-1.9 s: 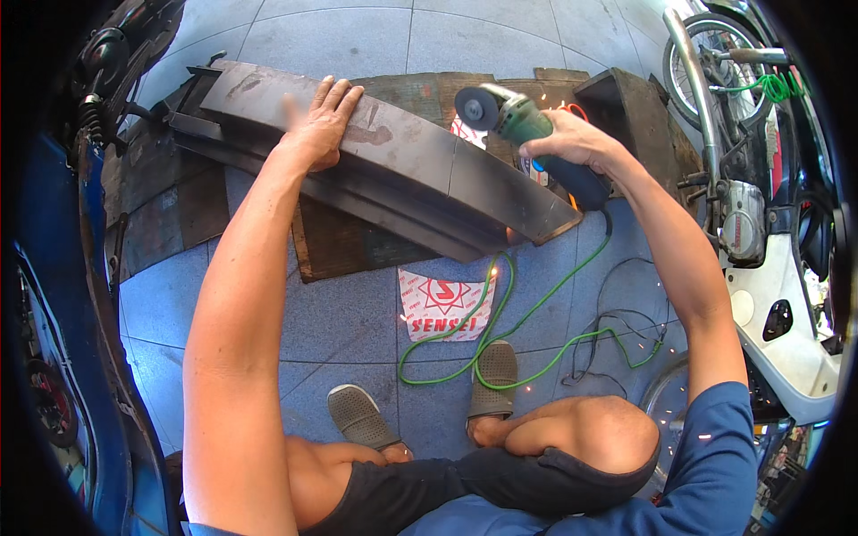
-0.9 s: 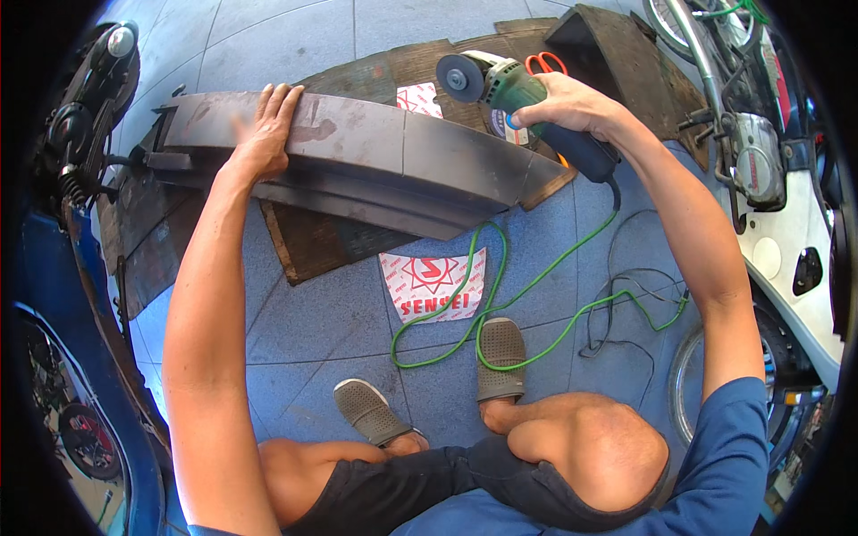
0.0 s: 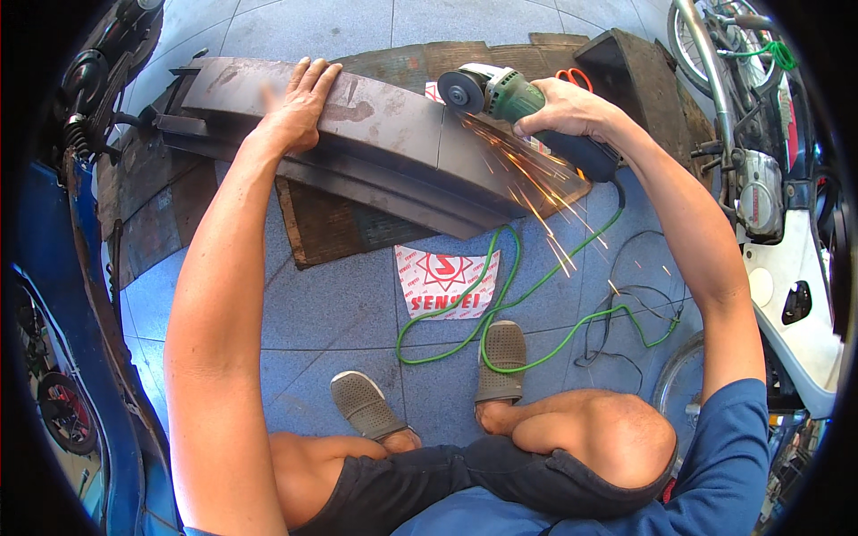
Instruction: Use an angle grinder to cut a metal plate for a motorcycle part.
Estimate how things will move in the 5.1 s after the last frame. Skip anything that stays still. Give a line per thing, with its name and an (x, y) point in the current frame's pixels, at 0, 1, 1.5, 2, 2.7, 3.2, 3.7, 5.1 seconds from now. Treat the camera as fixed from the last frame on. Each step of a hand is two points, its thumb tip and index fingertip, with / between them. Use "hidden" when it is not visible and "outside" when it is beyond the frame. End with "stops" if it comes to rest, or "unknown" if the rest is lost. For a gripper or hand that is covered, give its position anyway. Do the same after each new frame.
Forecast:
green angle grinder: (516, 99) (511, 94) (523, 99) (541, 94) (523, 107) (519, 100) (521, 101) (567, 120)
left hand: (284, 124)/(337, 66) (289, 123)/(337, 67) (287, 122)/(338, 66) (286, 125)/(338, 66) (279, 127)/(336, 66) (278, 127)/(336, 67) (285, 122)/(337, 68) (302, 144)/(358, 71)
right hand: (524, 133)/(527, 110) (522, 128)/(526, 107) (531, 134)/(533, 108) (544, 128)/(542, 104) (532, 138)/(537, 113) (528, 136)/(534, 112) (532, 137)/(536, 106) (575, 154)/(572, 126)

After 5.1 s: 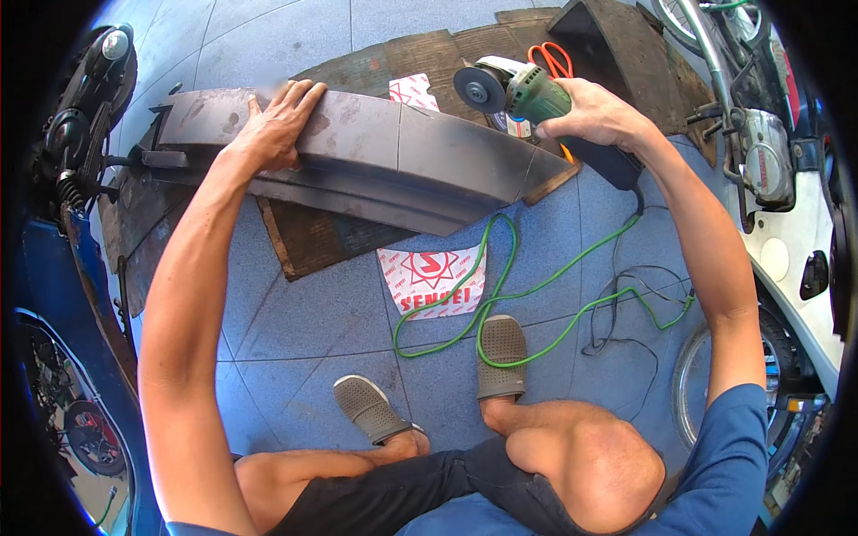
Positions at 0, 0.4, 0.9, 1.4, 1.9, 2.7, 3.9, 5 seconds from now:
green angle grinder: (539, 98) (515, 101) (478, 101) (476, 100) (473, 101) (478, 103) (549, 101) hidden
long gray folded metal part: (346, 158) (331, 160) (332, 159) (330, 159) (333, 159) (329, 160) (329, 161) (328, 167)
left hand: (280, 162)/(321, 83) (262, 154)/(311, 88) (261, 149)/(311, 87) (257, 153)/(312, 87) (263, 148)/(310, 89) (257, 151)/(309, 89) (257, 153)/(307, 91) (251, 157)/(299, 93)
right hand: (550, 134)/(547, 104) (524, 137)/(528, 108) (491, 136)/(502, 106) (491, 137)/(498, 101) (486, 136)/(495, 100) (496, 140)/(501, 103) (554, 138)/(550, 108) unknown

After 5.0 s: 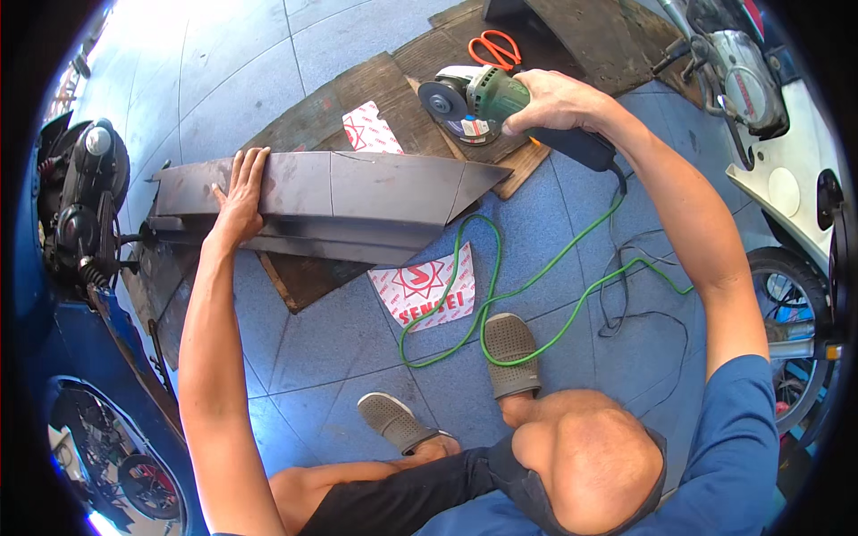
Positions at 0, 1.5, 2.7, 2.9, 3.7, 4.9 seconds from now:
green angle grinder: hidden (422, 126) (429, 122) (428, 122) (435, 119) (468, 103)

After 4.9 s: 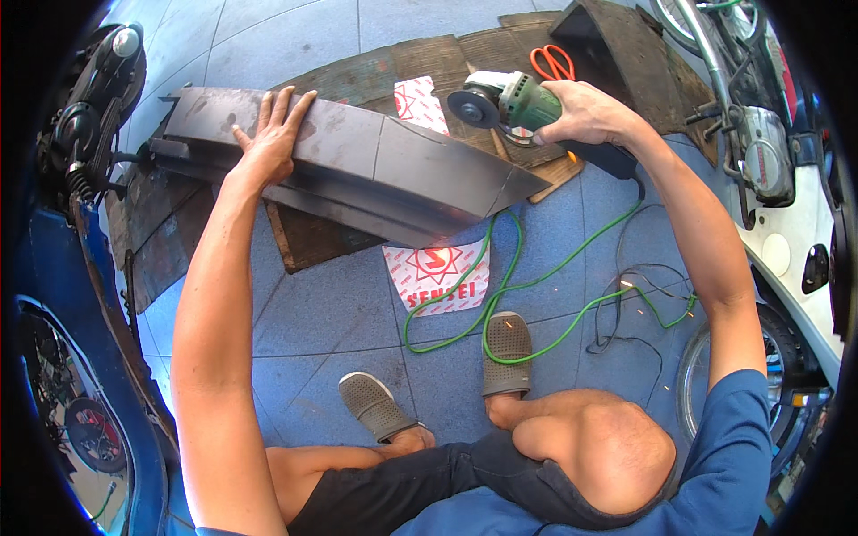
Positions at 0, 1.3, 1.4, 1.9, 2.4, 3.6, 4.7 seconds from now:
green angle grinder: (531, 106) (504, 117) (504, 118) (502, 119) (503, 118) (514, 118) (548, 124)
right hand: (541, 141)/(541, 109) (520, 151)/(518, 106) (521, 153)/(521, 109) (521, 158)/(522, 107) (520, 155)/(519, 115) (535, 156)/(522, 107) (560, 157)/(559, 121)

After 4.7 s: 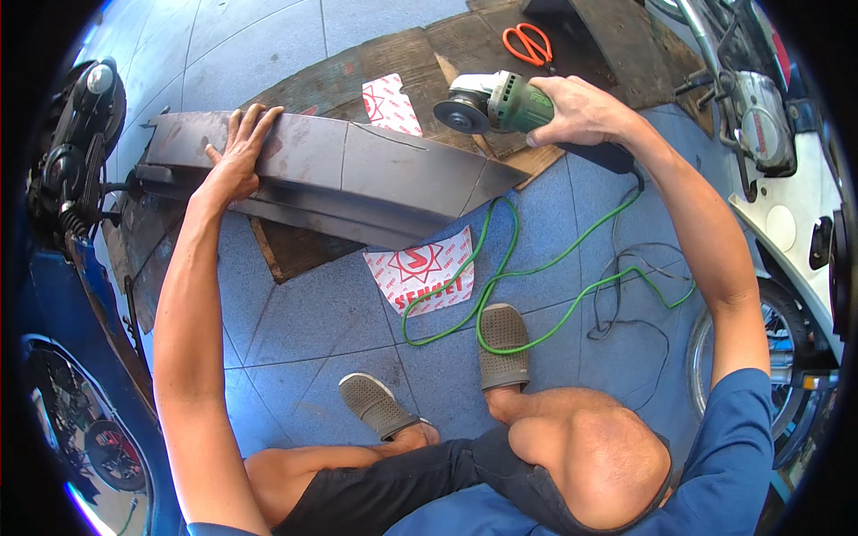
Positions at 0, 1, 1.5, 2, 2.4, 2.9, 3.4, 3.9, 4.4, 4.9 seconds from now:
green angle grinder: (520, 106) (482, 117) (476, 110) (483, 110) (489, 109) (492, 108) (499, 110) (497, 112) (524, 105) (505, 115)
left hand: (231, 179)/(280, 113) (297, 184)/(243, 143) (308, 182)/(243, 143) (308, 178)/(244, 138) unknown
right hand: (536, 140)/(533, 102) (501, 153)/(498, 112) (496, 152)/(494, 109) (506, 144)/(495, 94) (513, 141)/(493, 83) (513, 144)/(495, 87) (521, 147)/(511, 100) (521, 144)/(506, 96) (541, 139)/(532, 92) (530, 149)/(521, 103)

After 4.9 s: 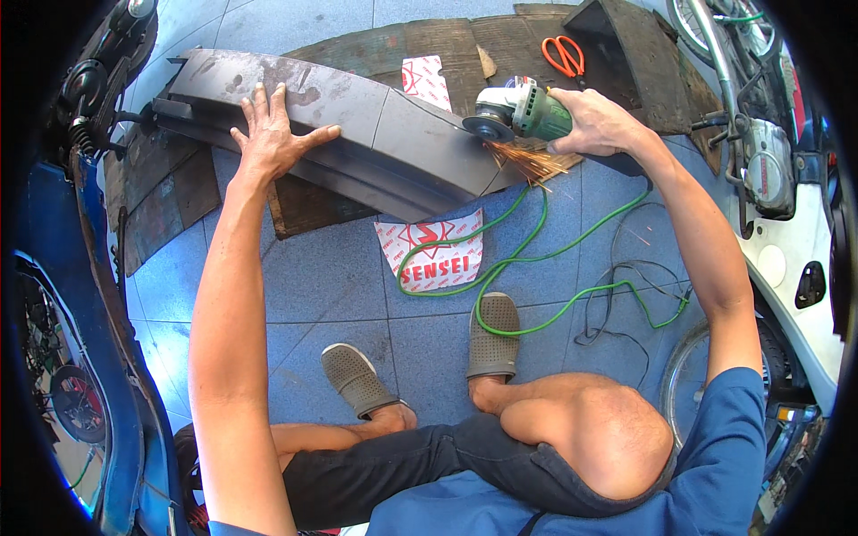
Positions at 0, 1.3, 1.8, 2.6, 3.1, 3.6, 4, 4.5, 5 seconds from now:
green angle grinder: (540, 114) (546, 109) (546, 113) (557, 117) (560, 120) (560, 118) (564, 121) (570, 118) (589, 129)
right hand: (558, 149)/(556, 106) (560, 145)/(552, 99) (564, 147)/(557, 100) (570, 152)/(564, 105) (575, 152)/(569, 104) (576, 148)/(571, 106) (582, 152)/(574, 110) (586, 149)/(579, 107) (592, 165)/(593, 130)

